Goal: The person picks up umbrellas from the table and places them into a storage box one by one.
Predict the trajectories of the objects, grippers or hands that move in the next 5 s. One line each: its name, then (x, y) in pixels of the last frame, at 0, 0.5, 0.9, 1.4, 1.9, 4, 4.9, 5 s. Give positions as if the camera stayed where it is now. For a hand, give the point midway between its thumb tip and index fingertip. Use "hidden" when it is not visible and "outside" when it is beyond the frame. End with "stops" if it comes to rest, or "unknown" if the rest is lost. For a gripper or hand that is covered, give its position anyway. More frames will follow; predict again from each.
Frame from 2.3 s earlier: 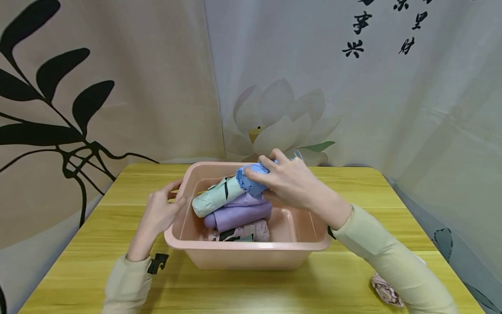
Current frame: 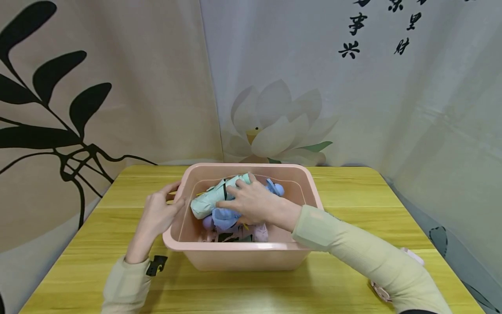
blue folded umbrella with black stripes: (245, 206) (264, 229) stops
pale pink folded umbrella: (387, 288) (387, 288) (387, 288) (387, 288) (387, 288) hidden (367, 243) (366, 241)
right hand: (222, 214) (237, 203) (259, 195) (312, 191) (345, 219) unknown

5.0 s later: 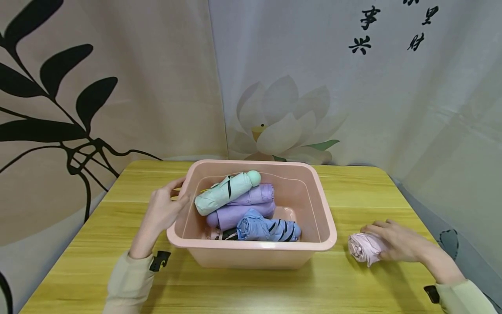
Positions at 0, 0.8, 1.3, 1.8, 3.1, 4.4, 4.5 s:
pale pink folded umbrella: (374, 246) (366, 223) (361, 208) (356, 187) (294, 162) (237, 181) (238, 184)
right hand: (364, 245) (359, 223) (356, 210) (353, 191) (287, 165) (227, 184) (227, 186)

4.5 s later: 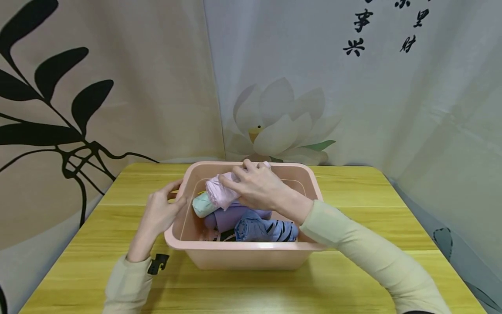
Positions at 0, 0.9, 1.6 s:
pale pink folded umbrella: (235, 185) (239, 198) (239, 212)
right hand: (224, 188) (226, 199) (245, 192)

